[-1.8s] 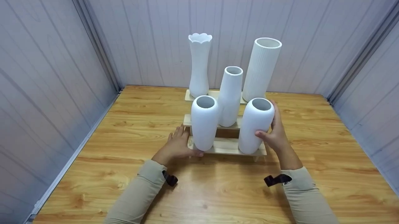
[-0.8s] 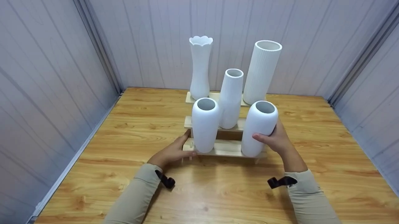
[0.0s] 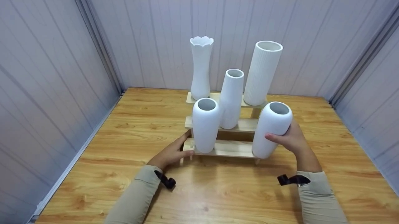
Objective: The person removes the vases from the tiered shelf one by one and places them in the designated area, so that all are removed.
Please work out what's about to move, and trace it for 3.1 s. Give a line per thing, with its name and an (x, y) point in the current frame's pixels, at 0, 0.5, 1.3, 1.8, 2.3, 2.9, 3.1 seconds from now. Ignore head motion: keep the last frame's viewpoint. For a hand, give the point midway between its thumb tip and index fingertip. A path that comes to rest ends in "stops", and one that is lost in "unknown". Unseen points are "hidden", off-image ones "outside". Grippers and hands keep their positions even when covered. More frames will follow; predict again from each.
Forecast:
white rounded ceramic vase: (271, 130) (279, 129) (288, 127) (287, 127) (284, 127) (282, 124) (281, 122)
right hand: (268, 123) (276, 121) (285, 117) (285, 118) (282, 118) (278, 121) (277, 123)

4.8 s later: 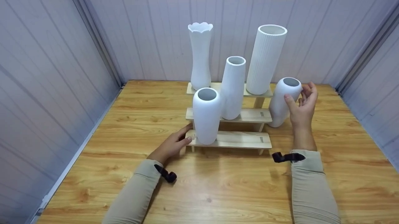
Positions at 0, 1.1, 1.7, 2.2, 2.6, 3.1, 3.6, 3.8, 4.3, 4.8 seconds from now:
white rounded ceramic vase: (206, 116) (206, 116) (206, 116) (206, 116) (206, 116) (206, 116) (209, 119) (211, 120) (220, 122) (233, 123)
right hand: (297, 87) (249, 97) (227, 109) (215, 115) (210, 115) (205, 115) (207, 117) (209, 118) (215, 121) (228, 122)

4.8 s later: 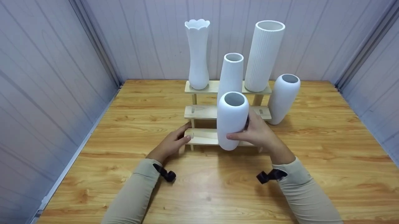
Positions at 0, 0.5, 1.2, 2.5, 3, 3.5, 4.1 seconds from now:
white rounded ceramic vase: (232, 121) (247, 120) (260, 117) (287, 110) (295, 109) (300, 108) (305, 110)
right hand: (227, 120) (243, 119) (256, 115) (283, 106) (291, 104) (295, 105) (300, 106)

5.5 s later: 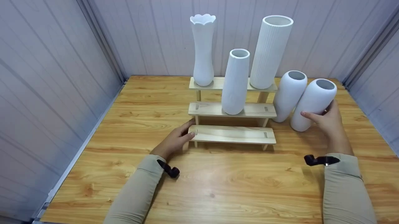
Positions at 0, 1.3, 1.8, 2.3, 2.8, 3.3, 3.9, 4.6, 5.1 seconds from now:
right hand: (311, 101) (312, 100) (311, 99) (311, 99) (310, 99) (311, 98) (312, 98) (324, 87) (320, 84)

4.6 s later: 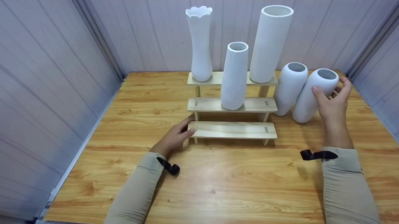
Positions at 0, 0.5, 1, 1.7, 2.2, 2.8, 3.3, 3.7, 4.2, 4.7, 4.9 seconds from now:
white tapered textured vase: (234, 76) (234, 76) (234, 76) (234, 76) (234, 76) (235, 76) (236, 77) (239, 80) (245, 81) (252, 80) (254, 79)
right hand: (326, 79) (322, 77) (301, 80) (275, 88) (251, 88) (233, 86) (233, 85) (235, 87) (240, 88) (246, 87) (247, 86)

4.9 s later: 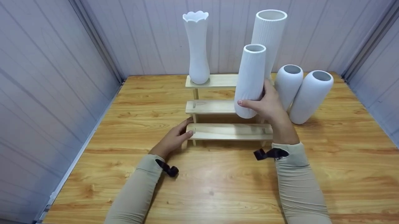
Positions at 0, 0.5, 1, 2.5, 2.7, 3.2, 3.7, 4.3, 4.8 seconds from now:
white tapered textured vase: (251, 81) (253, 81) (256, 82) stops
right hand: (244, 88) (247, 87) (250, 89) stops

